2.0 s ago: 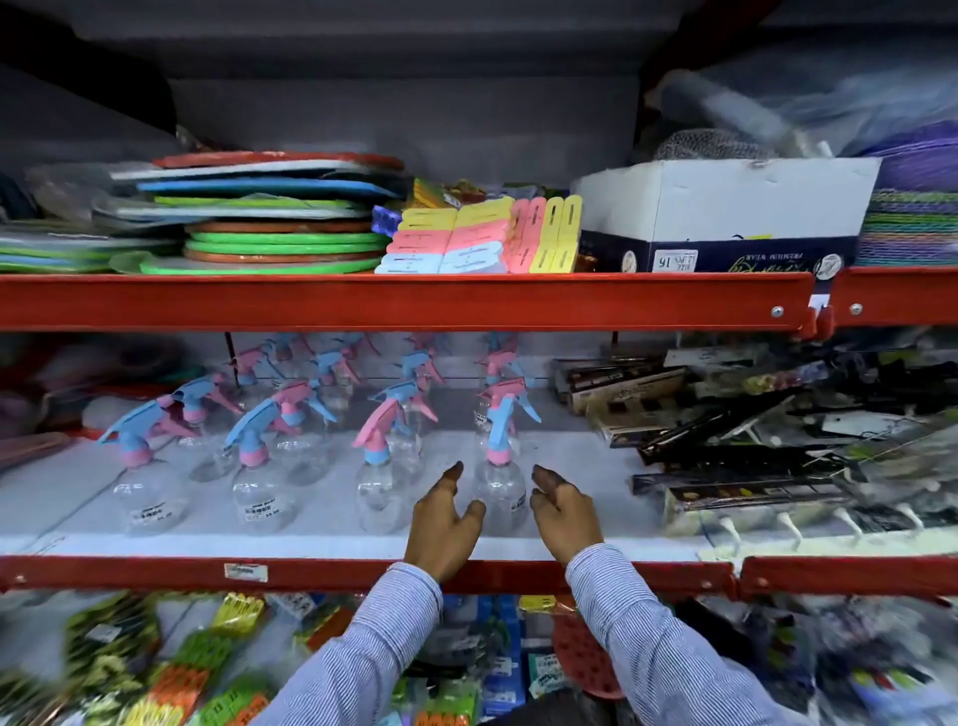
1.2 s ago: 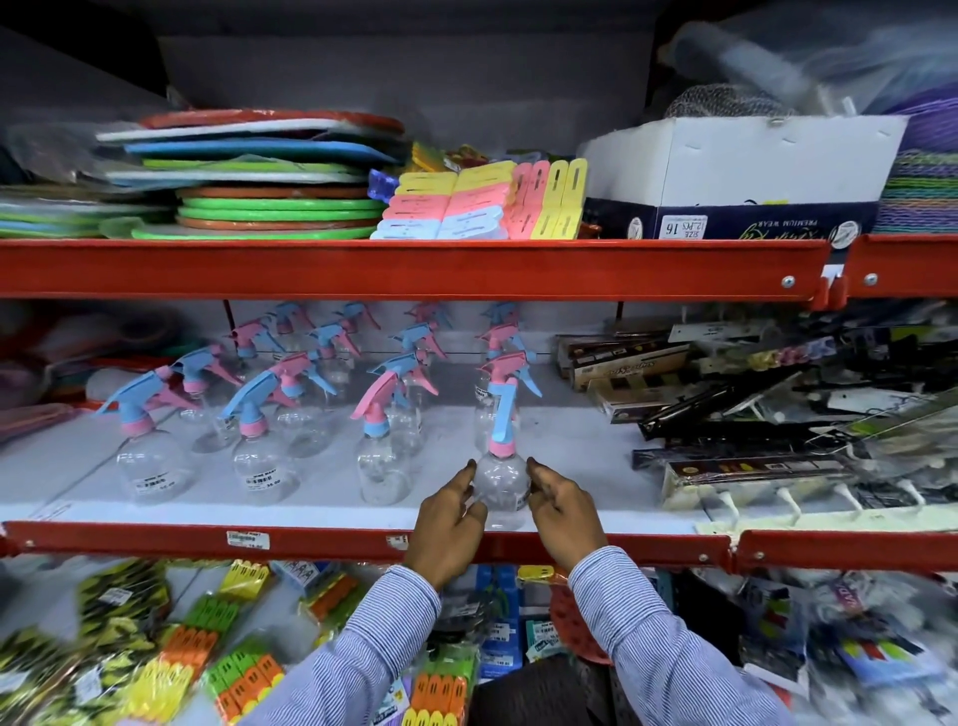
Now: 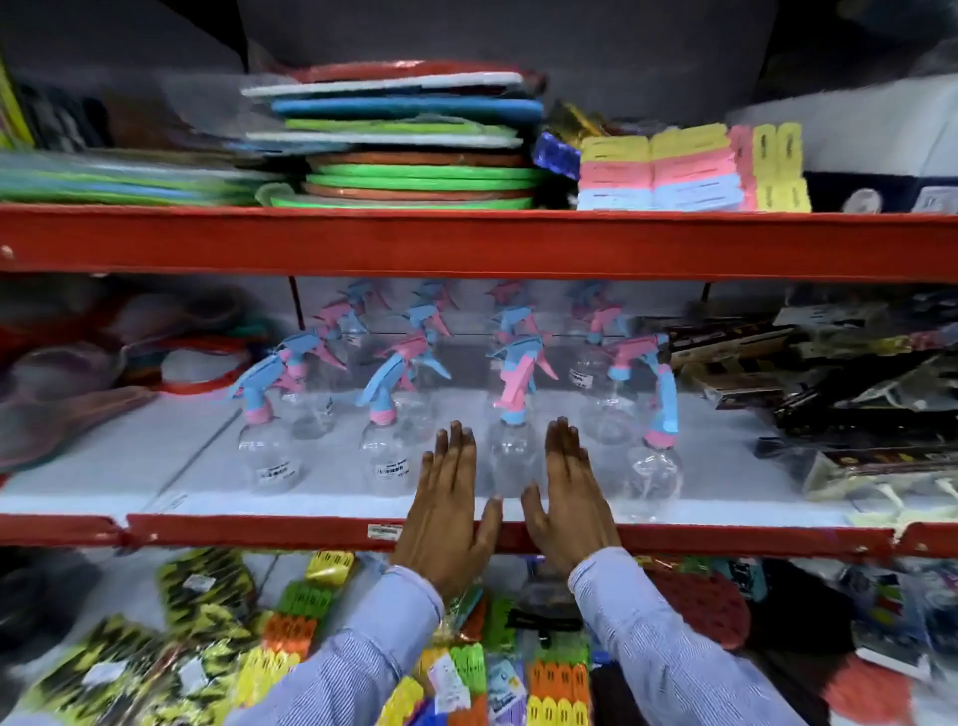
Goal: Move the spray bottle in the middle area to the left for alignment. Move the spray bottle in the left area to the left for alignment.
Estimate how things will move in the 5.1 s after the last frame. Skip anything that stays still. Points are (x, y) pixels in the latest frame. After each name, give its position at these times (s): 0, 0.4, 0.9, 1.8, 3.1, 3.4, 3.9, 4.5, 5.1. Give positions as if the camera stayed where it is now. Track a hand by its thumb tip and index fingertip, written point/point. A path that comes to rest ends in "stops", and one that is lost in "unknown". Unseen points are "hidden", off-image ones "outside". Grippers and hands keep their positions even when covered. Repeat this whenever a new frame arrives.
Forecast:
clear spray bottle with pink head: (512, 430) (512, 430) (519, 450) stops
clear spray bottle with blue head: (383, 430) (383, 430) (383, 430) (383, 430) (382, 450) stops
left hand: (494, 495)/(467, 431) (489, 477)/(479, 433) (488, 496)/(486, 453) (394, 533)/(359, 463) (341, 501)/(358, 450) (333, 511)/(331, 450) (241, 511)/(219, 451) (235, 474)/(234, 426) (197, 502)/(205, 446)
right hand: (532, 483)/(553, 424) (544, 472)/(538, 427) (555, 494)/(544, 448) (447, 532)/(443, 459) (411, 493)/(417, 447) (405, 495)/(422, 437) (282, 518)/(280, 457) (287, 469)/(302, 427) (277, 487)/(299, 440)

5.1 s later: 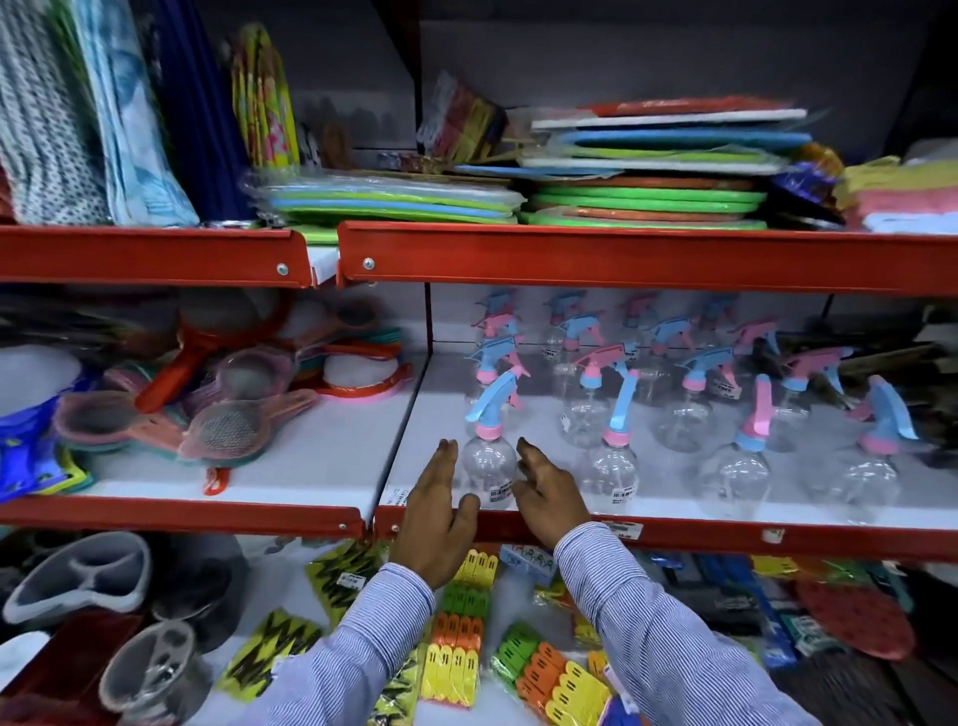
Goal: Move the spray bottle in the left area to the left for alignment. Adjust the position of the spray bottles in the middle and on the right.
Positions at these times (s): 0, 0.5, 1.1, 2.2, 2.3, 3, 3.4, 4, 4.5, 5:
left hand: (470, 495)/(453, 443) (477, 490)/(468, 452) (473, 486)/(466, 445) (608, 500)/(595, 465) (619, 500)/(601, 463) (617, 485)/(597, 444) (608, 482)/(587, 441) (627, 488)/(605, 441) (733, 502)/(721, 461) (771, 499)/(740, 459)
right hand: (516, 483)/(519, 440) (524, 488)/(513, 450) (519, 495)/(516, 455) (668, 499)/(665, 456) (654, 493)/(658, 448) (653, 488)/(640, 463) (652, 487)/(641, 466) (681, 489)/(665, 453) (803, 503)/(783, 478) (770, 483)/(749, 448)

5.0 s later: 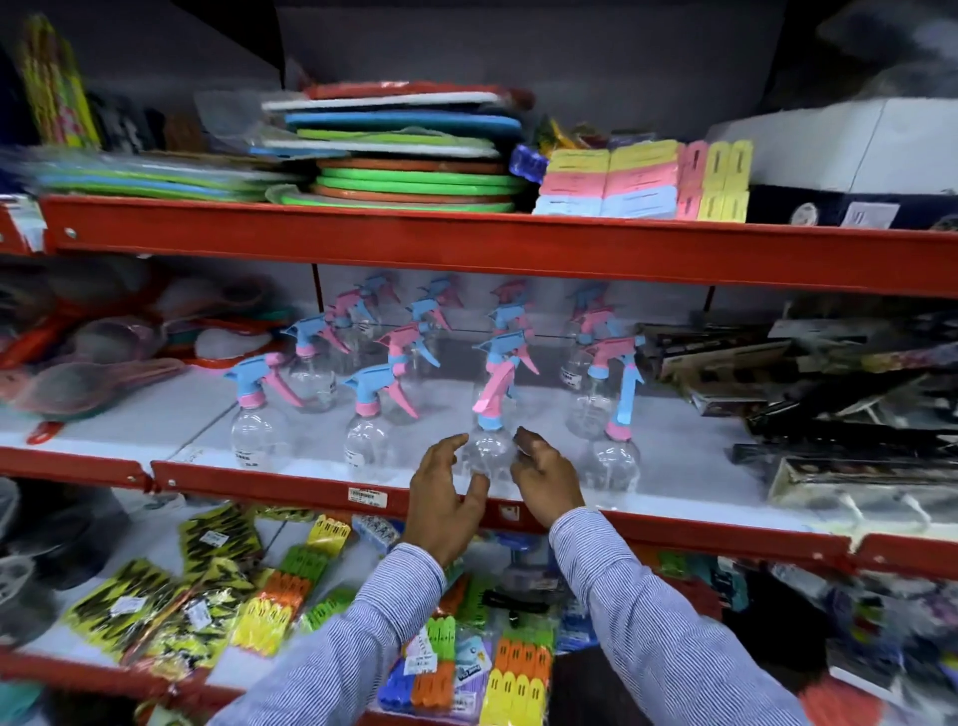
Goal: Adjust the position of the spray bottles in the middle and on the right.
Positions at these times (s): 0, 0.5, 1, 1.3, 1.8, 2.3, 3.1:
left hand: (481, 474)/(469, 436) (474, 466)/(464, 421) (472, 471)/(463, 423) (472, 472)/(462, 423) (533, 478)/(545, 449) (619, 503)/(601, 454) (608, 492)/(589, 445)
right hand: (515, 463)/(517, 429) (526, 471)/(515, 451) (520, 474)/(514, 451) (522, 473)/(517, 451) (643, 490)/(623, 472) (640, 484)/(628, 447) (643, 485)/(633, 459)

